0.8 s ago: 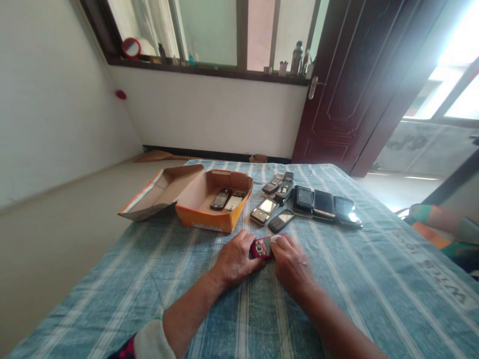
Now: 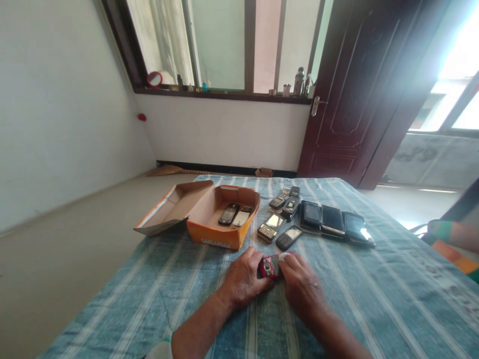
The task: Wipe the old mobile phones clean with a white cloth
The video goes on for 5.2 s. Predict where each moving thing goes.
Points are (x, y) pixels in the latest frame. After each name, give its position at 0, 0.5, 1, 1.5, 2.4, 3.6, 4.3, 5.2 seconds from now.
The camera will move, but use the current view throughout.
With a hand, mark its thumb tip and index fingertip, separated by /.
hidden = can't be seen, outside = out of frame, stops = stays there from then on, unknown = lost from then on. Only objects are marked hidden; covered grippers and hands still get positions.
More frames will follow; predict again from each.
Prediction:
small white cloth: (283, 256) (281, 255) (271, 263) (283, 253) (273, 259) (283, 248) (281, 254) (274, 255)
left hand: (271, 280)/(264, 270) (271, 278)/(264, 270) (269, 277)/(263, 270) (269, 281)/(263, 270) (270, 271)/(264, 270) (272, 275)/(267, 264) (273, 276)/(270, 249) (275, 272)/(273, 254)
right hand: (285, 270)/(279, 276) (285, 268)/(277, 273) (274, 277)/(267, 282) (287, 267)/(277, 271) (275, 274)/(269, 281) (284, 261)/(276, 261) (284, 263)/(276, 265) (278, 268)/(274, 273)

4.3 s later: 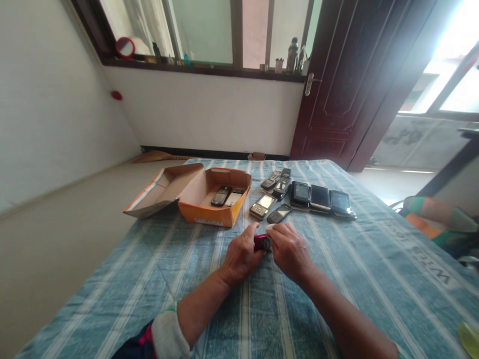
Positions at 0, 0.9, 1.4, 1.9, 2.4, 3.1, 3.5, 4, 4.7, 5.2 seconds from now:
pink mobile phone: (265, 241) (270, 237) (269, 239) (270, 238) (269, 239) (269, 241) (272, 239) (266, 244) (266, 244) (276, 242)
small white cloth: (269, 229) (263, 231) (263, 231) (263, 231) (263, 232) (280, 226) hidden hidden hidden (292, 233)
left hand: (263, 248)/(259, 226) (263, 244)/(262, 230) (265, 246)/(264, 233) (263, 245)/(261, 228) (263, 245)/(262, 229) (265, 246)/(263, 229) (267, 244)/(266, 237) (268, 243)/(268, 246) (271, 246)/(267, 251) (269, 247)/(266, 251)
right hand: (272, 236)/(265, 239) (266, 241)/(263, 246) (286, 234)/(281, 242) (265, 242)/(263, 248) (267, 243)/(264, 247) (285, 236)/(280, 242) (291, 232)/(286, 238) (274, 239)/(268, 244) (276, 242)/(274, 252) (297, 233)/(292, 241)

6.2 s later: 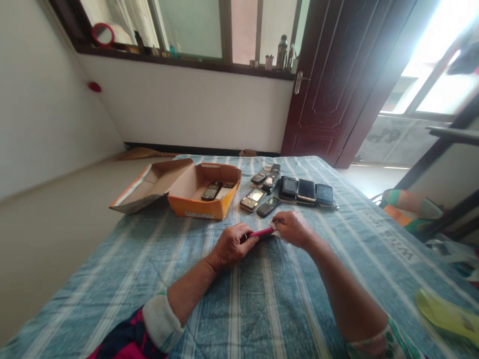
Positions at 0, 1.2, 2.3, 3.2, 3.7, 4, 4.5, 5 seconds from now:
small white cloth: (275, 228) hidden (275, 223) (276, 217) (268, 220) (268, 220) (280, 222) (282, 235)
right hand: (276, 225)/(270, 229) (262, 233)/(258, 240) (284, 226)/(270, 221) (283, 226)/(269, 221) (269, 233)/(257, 227) (266, 233)/(255, 231) (285, 225)/(273, 219) (281, 225)/(275, 217)

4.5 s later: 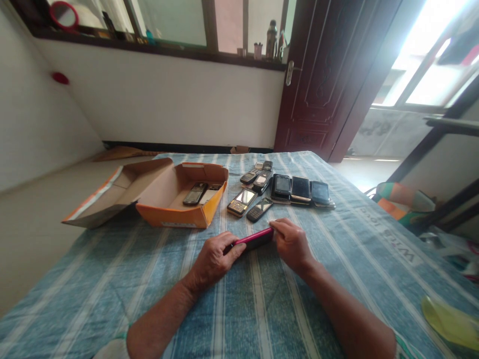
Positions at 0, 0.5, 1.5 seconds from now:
small white cloth: (273, 228) (276, 244) (265, 233)
left hand: (244, 244)/(241, 252) (242, 242)/(242, 250) (247, 243)/(252, 235)

